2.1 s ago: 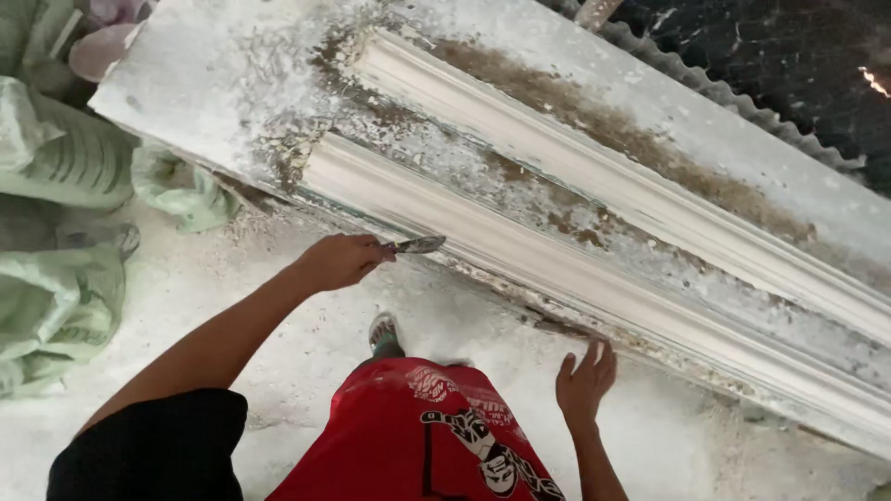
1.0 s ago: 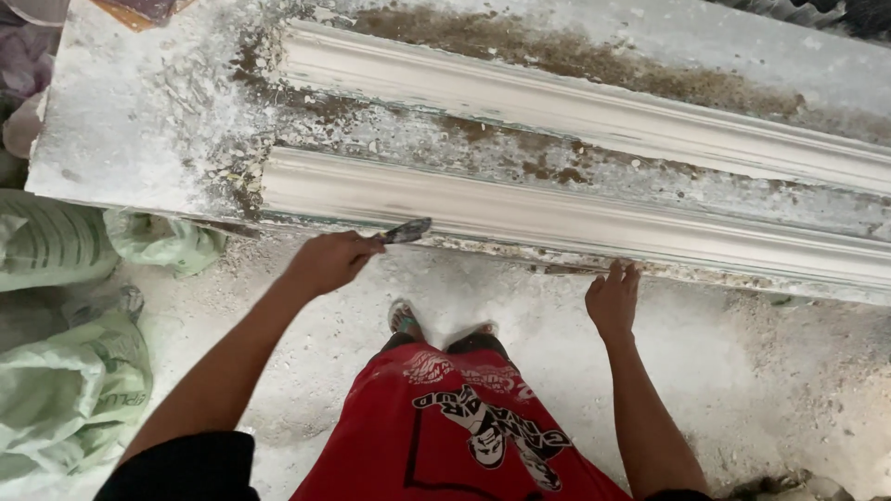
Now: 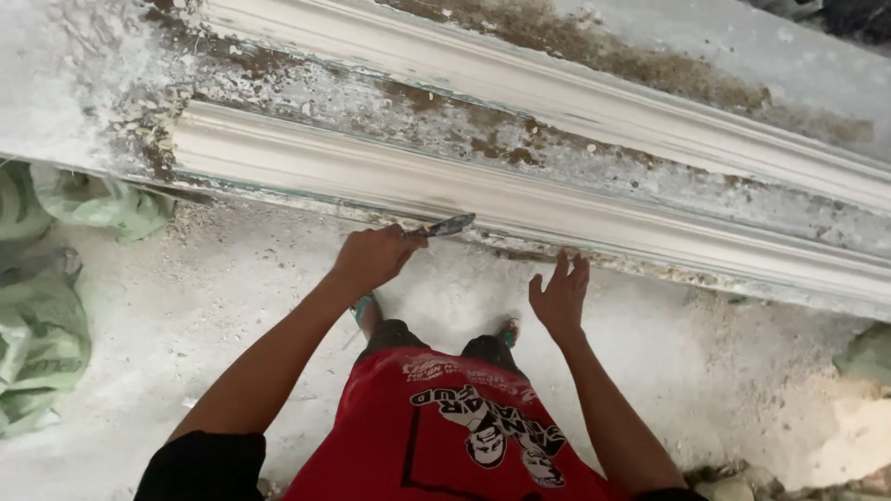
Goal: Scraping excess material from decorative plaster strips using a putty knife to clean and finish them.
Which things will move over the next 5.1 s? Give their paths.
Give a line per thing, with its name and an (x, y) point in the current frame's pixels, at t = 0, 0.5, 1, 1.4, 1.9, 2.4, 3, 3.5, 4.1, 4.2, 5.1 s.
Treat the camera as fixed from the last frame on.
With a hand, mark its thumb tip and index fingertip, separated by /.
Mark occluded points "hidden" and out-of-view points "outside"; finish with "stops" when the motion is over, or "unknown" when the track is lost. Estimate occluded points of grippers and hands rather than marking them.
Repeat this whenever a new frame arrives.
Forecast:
putty knife with purple and yellow handle: (437, 228) (578, 264) (527, 252) (616, 265) (571, 292) (639, 428) (740, 465) (775, 447) outside outside (862, 352)
left hand: (412, 250)/(423, 244) (549, 286)/(570, 269) (505, 267)/(511, 265) (590, 284)/(604, 278) (555, 328)/(565, 298) (646, 427)/(628, 422) (759, 468)/(733, 468) (792, 455)/(769, 453) outside outside (890, 359)/(866, 358)
right hand: (538, 277)/(564, 251) (633, 305)/(654, 285) (667, 302)/(702, 286) (661, 298)/(694, 277) (670, 312)/(681, 294) (732, 310)/(747, 276) (790, 285)/(794, 257) (855, 299)/(868, 269) outside outside outside

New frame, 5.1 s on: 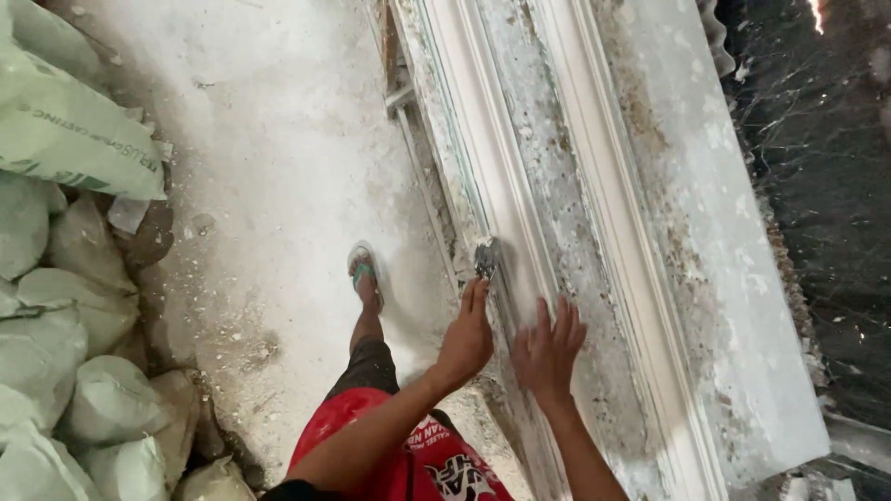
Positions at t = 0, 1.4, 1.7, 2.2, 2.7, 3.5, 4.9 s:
putty knife with purple and yellow handle: (483, 267) (394, 217) (376, 104) (412, 270) (466, 234) (490, 263) outside
left hand: (484, 324)/(478, 278) (387, 240)/(379, 219) (360, 136)/(359, 112) (379, 283)/(390, 271) (427, 215)/(445, 228) (458, 248)/(470, 263) outside
right hand: (524, 330)/(542, 300) (474, 189)/(505, 152) (470, 197)/(508, 163) (468, 462)/(488, 467) (468, 443)/(488, 468) (446, 407)/(457, 430) outside

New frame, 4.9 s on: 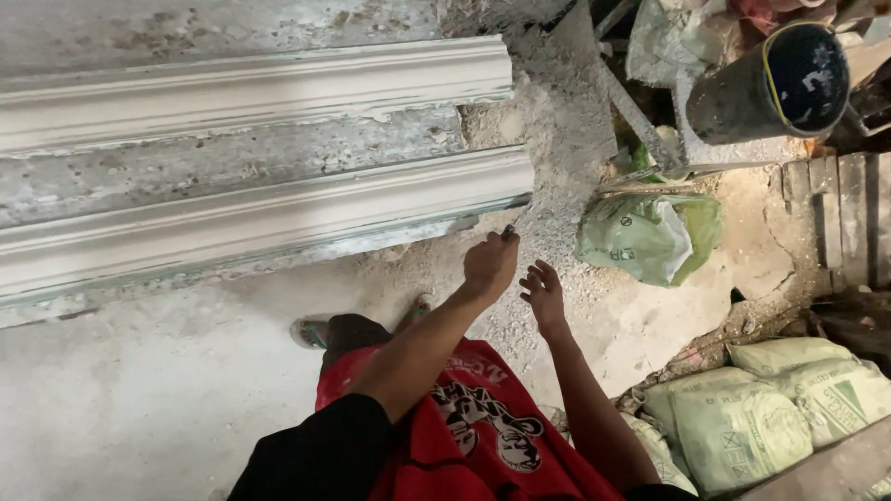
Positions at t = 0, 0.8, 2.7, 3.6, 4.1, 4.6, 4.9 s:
putty knife with purple and yellow handle: (508, 232) (486, 168) (34, 393) outside hidden hidden hidden
left hand: (508, 249)/(508, 246) (450, 185)/(455, 166) (48, 416)/(45, 407) outside unknown
right hand: (532, 275)/(536, 261) (558, 248)/(541, 241) unknown

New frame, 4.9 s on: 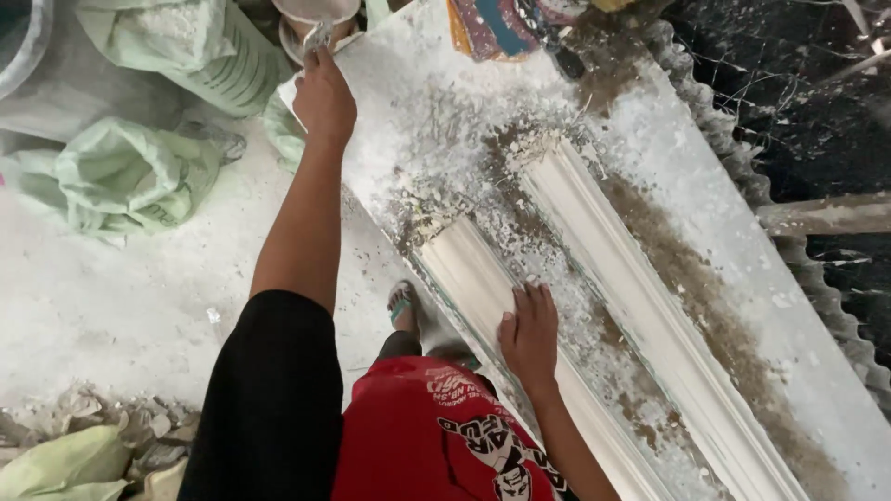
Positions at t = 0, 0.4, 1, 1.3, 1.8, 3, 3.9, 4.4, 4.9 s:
putty knife with purple and yellow handle: (316, 42) (337, 48) (393, 161) (400, 209) (495, 284) (682, 213) (642, 164) (615, 110) (643, 178)
left hand: (335, 86)/(326, 63) (343, 80)/(340, 50) (383, 192)/(372, 155) (394, 233)/(390, 222) (486, 296)/(489, 290) (649, 203)/(659, 192) (602, 152)/(605, 147) (621, 123)/(611, 128) (635, 165)/(645, 170)
right hand: (509, 314)/(517, 289) (508, 306)/(516, 283) (505, 313)/(515, 288) (509, 315)/(518, 296) (501, 328)/(509, 302) (691, 231)/(686, 210) (645, 172)/(637, 154) (595, 166)/(615, 145) (720, 429)/(756, 434)

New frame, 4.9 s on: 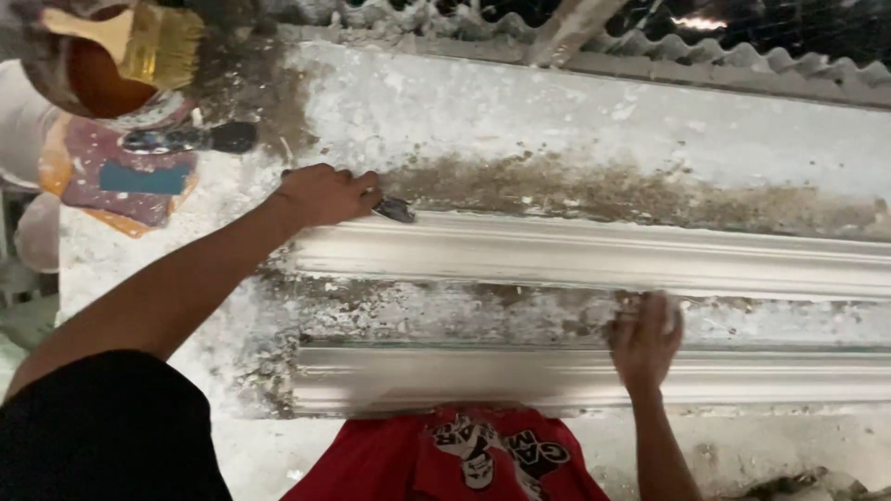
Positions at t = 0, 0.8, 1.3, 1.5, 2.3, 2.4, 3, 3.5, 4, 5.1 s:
putty knife with purple and yellow handle: (386, 206) (513, 222) (751, 240) (769, 239) outside outside outside outside outside outside
left hand: (365, 207)/(381, 194) (492, 220)/(506, 208) (731, 236)/(725, 230) (751, 235)/(755, 228) (882, 249)/(877, 243) outside outside outside outside outside
right hand: (632, 322)/(660, 300) (643, 325)/(673, 298) (670, 346)/(692, 313) (776, 345)/(797, 324) (875, 369)/outside (878, 378)/outside outside outside outside outside

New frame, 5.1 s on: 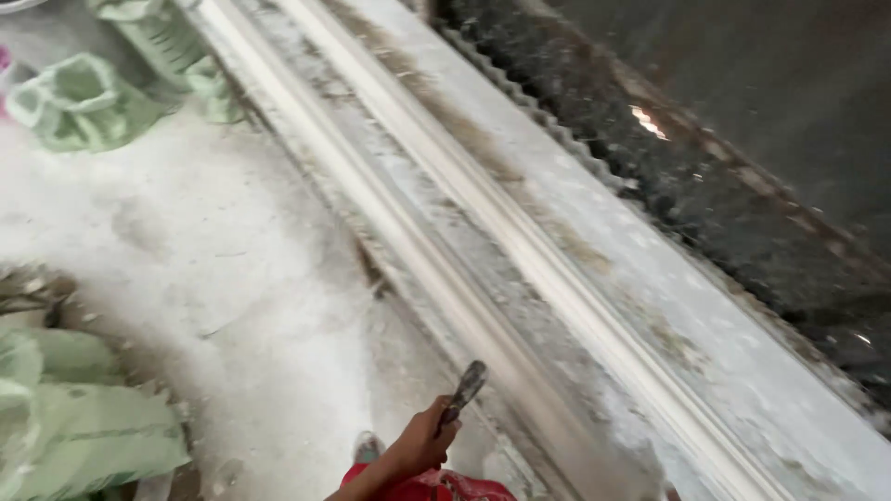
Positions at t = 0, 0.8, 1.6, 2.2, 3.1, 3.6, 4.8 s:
putty knife with purple and yellow handle: (464, 394) (201, 332) (209, 55) (229, 2) outside outside (265, 31)
left hand: (457, 426)/(457, 411) (199, 360)/(184, 330) (207, 82)/(207, 73) (232, 20)/(224, 8) (224, 1)/outside outside (246, 33)/(256, 39)
right hand: (639, 457)/(657, 443) (270, 293)/(263, 309) (305, 70)/(312, 71) (283, 58)/(313, 47) (287, 59)/(317, 49) (288, 58)/(317, 47) (269, 91)/(286, 87)

